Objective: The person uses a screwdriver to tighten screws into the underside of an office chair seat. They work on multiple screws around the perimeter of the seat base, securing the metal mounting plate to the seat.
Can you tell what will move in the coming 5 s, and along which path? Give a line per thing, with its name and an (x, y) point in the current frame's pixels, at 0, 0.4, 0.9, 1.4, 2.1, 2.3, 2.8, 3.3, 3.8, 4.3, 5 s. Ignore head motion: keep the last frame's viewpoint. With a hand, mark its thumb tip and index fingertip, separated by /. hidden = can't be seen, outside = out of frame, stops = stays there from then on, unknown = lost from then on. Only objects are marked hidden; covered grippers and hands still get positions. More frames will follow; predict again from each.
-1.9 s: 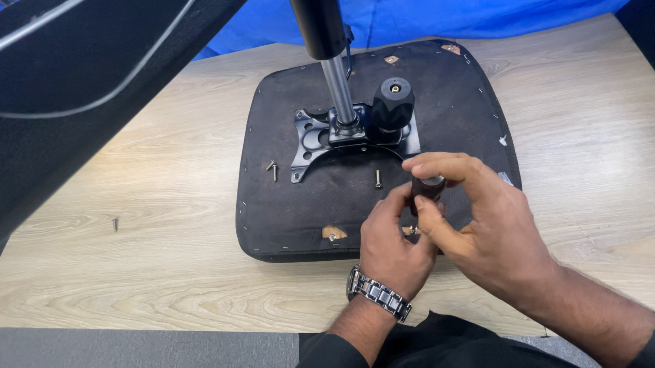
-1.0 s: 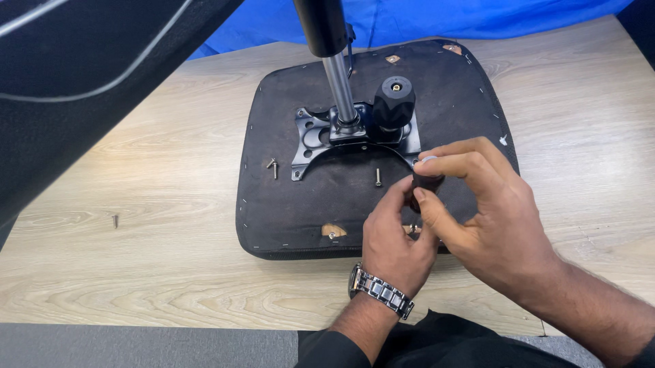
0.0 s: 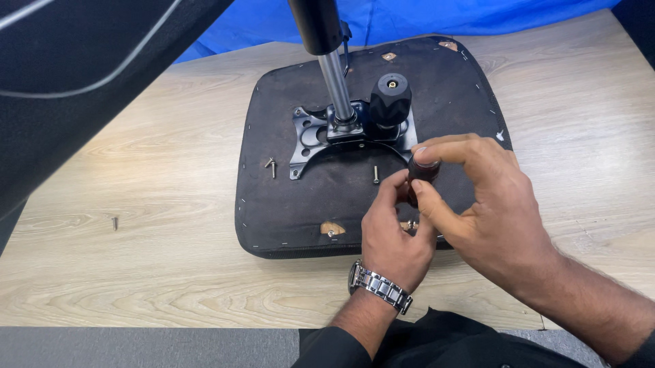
dark-handled screwdriver with silver cap: (423, 172) (424, 176) (426, 187) (422, 189) (426, 180) (428, 181) (427, 179) (428, 184) (430, 177) stops
left hand: (436, 199)/(417, 178) (438, 198)/(414, 181) (445, 199)/(414, 186) (446, 198)/(419, 190) (450, 191)/(430, 184) (448, 186)/(424, 185) (449, 189)/(433, 182) (452, 189)/(431, 182) (450, 192)/(436, 181) (450, 193)/(434, 183) (451, 193)/(430, 185)
right hand: (418, 188)/(423, 160) (415, 188)/(421, 159) (412, 199)/(421, 170) (407, 203)/(409, 171) (422, 192)/(418, 161) (412, 202)/(418, 164) (419, 191)/(426, 159) (422, 196)/(424, 170) (419, 190)/(433, 155) (424, 190)/(440, 149) (416, 189)/(427, 156)

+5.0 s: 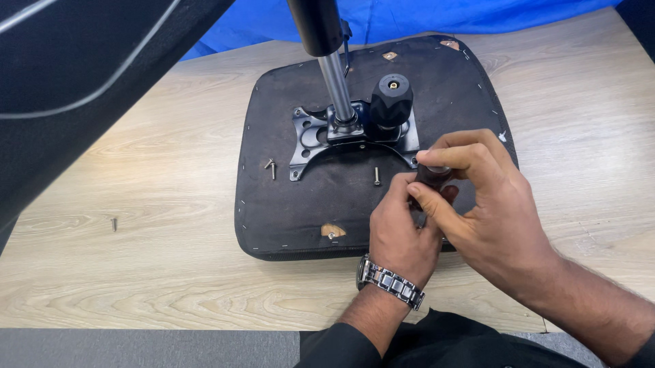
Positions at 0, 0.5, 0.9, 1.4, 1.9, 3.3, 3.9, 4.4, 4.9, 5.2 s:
left hand: (450, 192)/(429, 184) (448, 193)/(421, 184) (447, 187)/(428, 187) (444, 187)/(429, 180) (451, 188)/(431, 178) (453, 193)/(424, 177) (453, 195)/(429, 175) (450, 192)/(428, 168) (452, 193)/(429, 174) (450, 191)/(433, 176)
right hand: (414, 189)/(425, 156) (414, 190)/(426, 154) (417, 190)/(424, 149) (415, 191)/(413, 160) (425, 187)/(425, 152) (425, 188)/(444, 155) (419, 193)/(430, 158) (427, 184)/(435, 152) stops

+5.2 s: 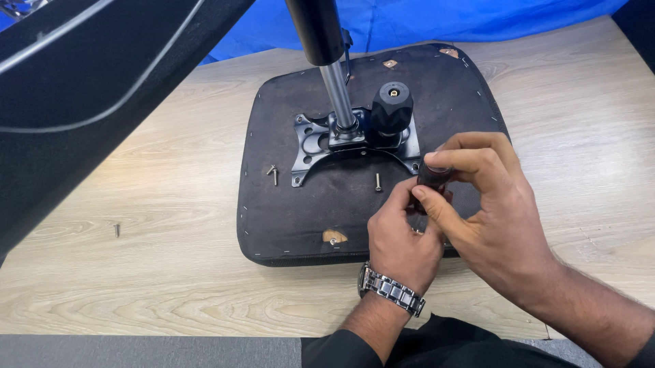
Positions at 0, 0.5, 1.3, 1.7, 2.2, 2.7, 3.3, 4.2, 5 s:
left hand: (448, 198)/(432, 183) (449, 195)/(429, 185) (447, 196)/(425, 174) (451, 197)/(424, 181) (455, 198)/(426, 183) (452, 199)/(432, 183) (447, 202)/(432, 183) (450, 204)/(418, 183) (448, 202)/(424, 185)
right hand: (422, 189)/(433, 158) (418, 194)/(428, 159) (428, 190)/(426, 152) (426, 191)/(424, 163) (420, 195)/(425, 163) (416, 201)/(427, 164) (429, 195)/(441, 156) (415, 199)/(423, 149) (415, 199)/(425, 150)

